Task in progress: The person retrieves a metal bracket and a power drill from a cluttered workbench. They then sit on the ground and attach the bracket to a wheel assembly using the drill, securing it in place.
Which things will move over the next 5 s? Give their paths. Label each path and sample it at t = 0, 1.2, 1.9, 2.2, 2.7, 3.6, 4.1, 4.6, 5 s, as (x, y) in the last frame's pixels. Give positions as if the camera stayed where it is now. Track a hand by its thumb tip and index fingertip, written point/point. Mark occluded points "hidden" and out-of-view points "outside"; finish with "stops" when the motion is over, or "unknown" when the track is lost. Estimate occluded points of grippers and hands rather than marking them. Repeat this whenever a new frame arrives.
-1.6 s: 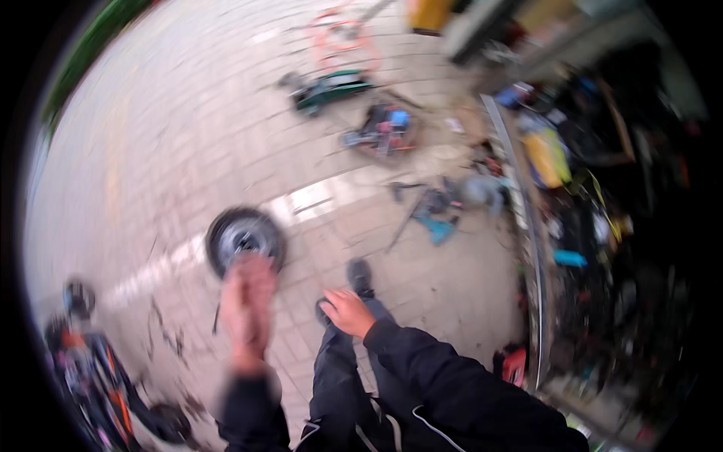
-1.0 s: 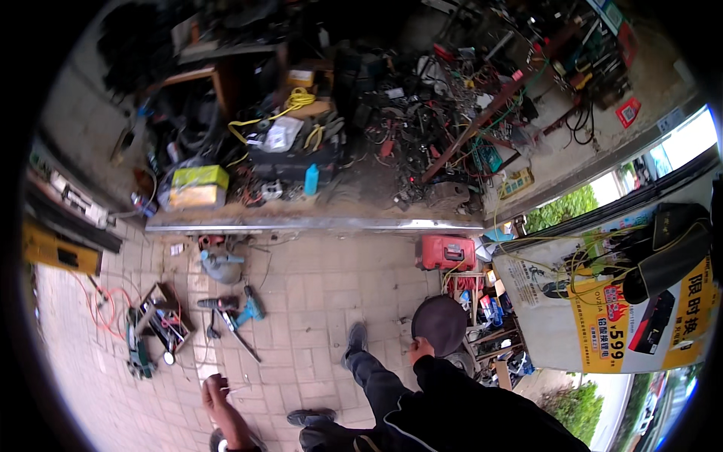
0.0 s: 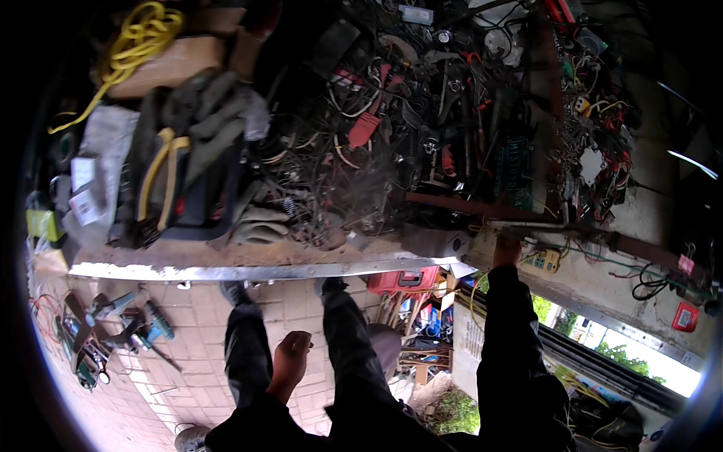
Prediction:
black metal bracket clamp: hidden hidden hidden hidden hidden (529, 153) (532, 167) (514, 256) (513, 272)
left hand: (310, 334)/(312, 336) (358, 317)/(358, 322) (365, 314)/(364, 319) (362, 313)/(362, 319) (363, 311)/(362, 316) (355, 324)/(354, 329) (358, 326)/(358, 329) (344, 339)/(345, 340) (363, 365)/(362, 363)
right hand: (510, 242)/(516, 237) (505, 172)/(509, 163) (510, 167)/(507, 168) (508, 168)/(506, 169) (509, 164)/(504, 161) (527, 168)/(528, 170) (523, 201)/(526, 197) (509, 269)/(504, 272) (498, 302)/(494, 307)

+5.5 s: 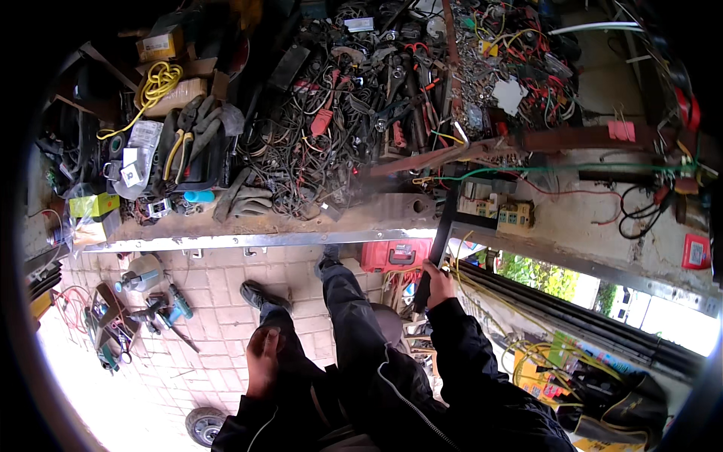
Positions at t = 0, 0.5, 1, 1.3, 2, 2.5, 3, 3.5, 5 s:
black metal bracket clamp: (442, 237) (444, 287) (215, 325) (191, 359) (166, 361) (182, 338) (170, 316) (170, 327) (201, 430)
large teal cordless impact wrench: hidden hidden hidden hidden (58, 140) (161, 69) (181, 51) (178, 51) (107, 350)
left hand: (273, 330)/(279, 333) (275, 355)/(278, 352) (264, 375)/(276, 361) (218, 408)/(233, 402) (182, 393)/(188, 393) (196, 383)/(196, 380) (178, 361)/(178, 357) (178, 367)/(176, 365) (208, 428)/(203, 430)
right hand: (426, 264)/(422, 264) (423, 334)/(426, 327) (277, 371)/(276, 356) (209, 383)/(222, 387) (85, 229)/(90, 234) (167, 55)/(176, 47) (189, 30)/(201, 24) (179, 37)/(188, 27) (91, 318)/(99, 325)

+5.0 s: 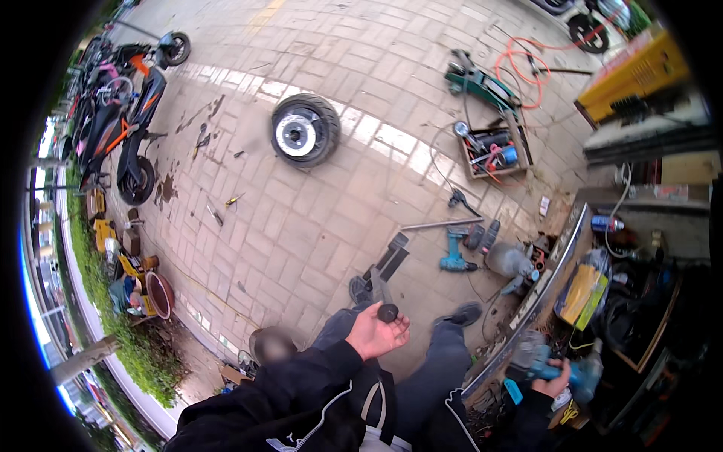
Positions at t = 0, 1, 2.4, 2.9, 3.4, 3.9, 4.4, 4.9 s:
scooter wheel with brake disc: (304, 131) (304, 131) (318, 129) (320, 115) stops
black metal bracket clamp: (381, 275) (320, 176) (313, 180) (325, 165) (351, 169) stops
large teal cordless impact wrench: (551, 367) (377, 161) (362, 144) stops
left hand: (383, 301)/(395, 313) (324, 194)/(333, 190) (296, 157)/(297, 160) (298, 122)/(301, 127) (328, 151)/(337, 154) (341, 160)/(344, 168) stops
right hand: (568, 360)/(560, 365) (384, 175)/(391, 172) (328, 160)/(331, 157) (347, 135)/(351, 131) (359, 130)/(361, 126) (359, 134)/(368, 137) (358, 141)/(364, 140) (357, 141)/(363, 137)

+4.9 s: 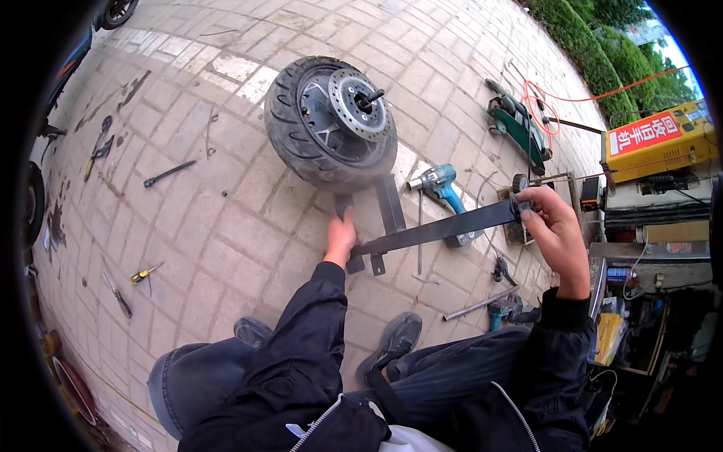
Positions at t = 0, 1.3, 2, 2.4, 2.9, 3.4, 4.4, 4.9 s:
black metal bracket clamp: (423, 233) (428, 223) (430, 221) (429, 221) (429, 218) (430, 220) (421, 222) (418, 232)
right hand: (523, 205)/(521, 195) (528, 181)/(525, 177) (528, 176)/(527, 177) (531, 174)/(528, 174) (533, 168)/(531, 169) (531, 176)/(529, 173) (518, 188)/(520, 183) (513, 204)/(518, 197)

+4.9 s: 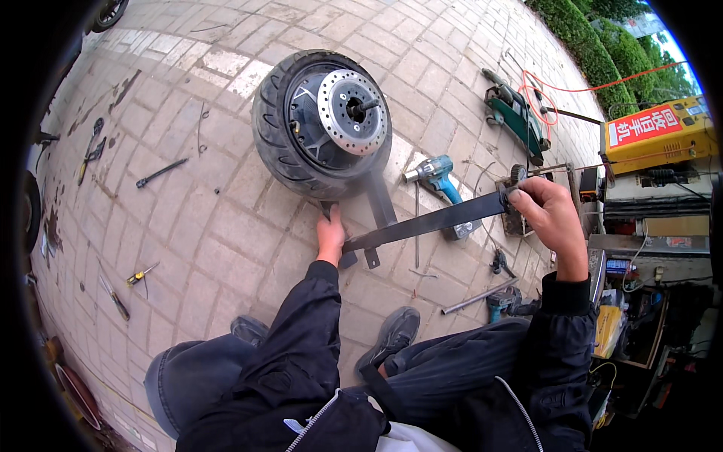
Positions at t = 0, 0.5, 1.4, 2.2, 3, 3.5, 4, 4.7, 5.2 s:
scooter wheel with brake disc: (322, 124) (322, 124) (322, 124) (322, 124) (322, 124) (304, 116) (295, 108) stops
black metal bracket clamp: (413, 227) (406, 227) (403, 224) (406, 224) (405, 228) (402, 234) stops
left hand: (336, 203)/(339, 213) (333, 203)/(338, 221) (332, 200)/(336, 221) (335, 200)/(337, 213) (335, 202)/(332, 218) (316, 202)/(292, 192) (324, 192)/(298, 187) (320, 183)/(297, 179) (321, 185)/(297, 182)
right hand: (511, 200)/(516, 192) (504, 199)/(515, 196) (504, 202)/(507, 186) (506, 205)/(510, 190) (502, 206)/(509, 203) (513, 225)/(514, 217) (516, 231)/(517, 227) (513, 234)/(512, 230) (512, 235)/(513, 236)

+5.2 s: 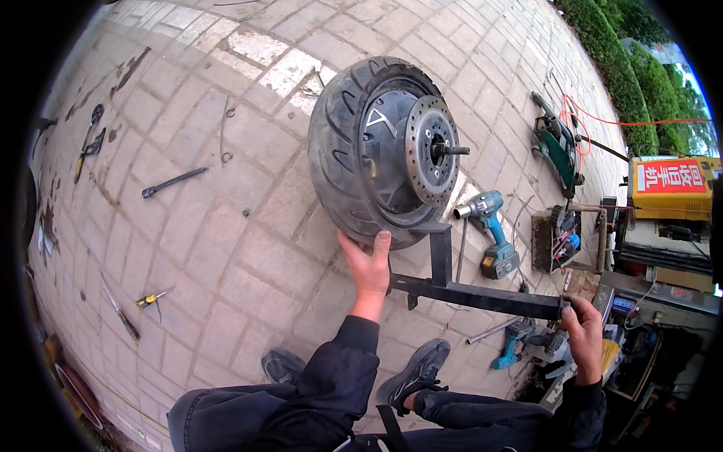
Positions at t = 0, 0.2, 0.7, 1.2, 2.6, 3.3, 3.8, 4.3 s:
large teal cordless impact wrench: (491, 228) (491, 228) (491, 228) (497, 235) (621, 318) (599, 327) (597, 345) (592, 346)
left hand: (387, 233)/(349, 216) (387, 232)/(349, 216) (363, 223)/(337, 206) (367, 226)/(340, 212) (362, 189)/(322, 185) (363, 191)/(319, 189) stops
right hand: (566, 308)/(564, 307) (566, 316)/(568, 305) (533, 243)/(530, 247) (479, 229)/(480, 222) (604, 332)/(603, 310) (595, 342)/(589, 321) (585, 361)/(583, 339) (580, 359)/(579, 340)

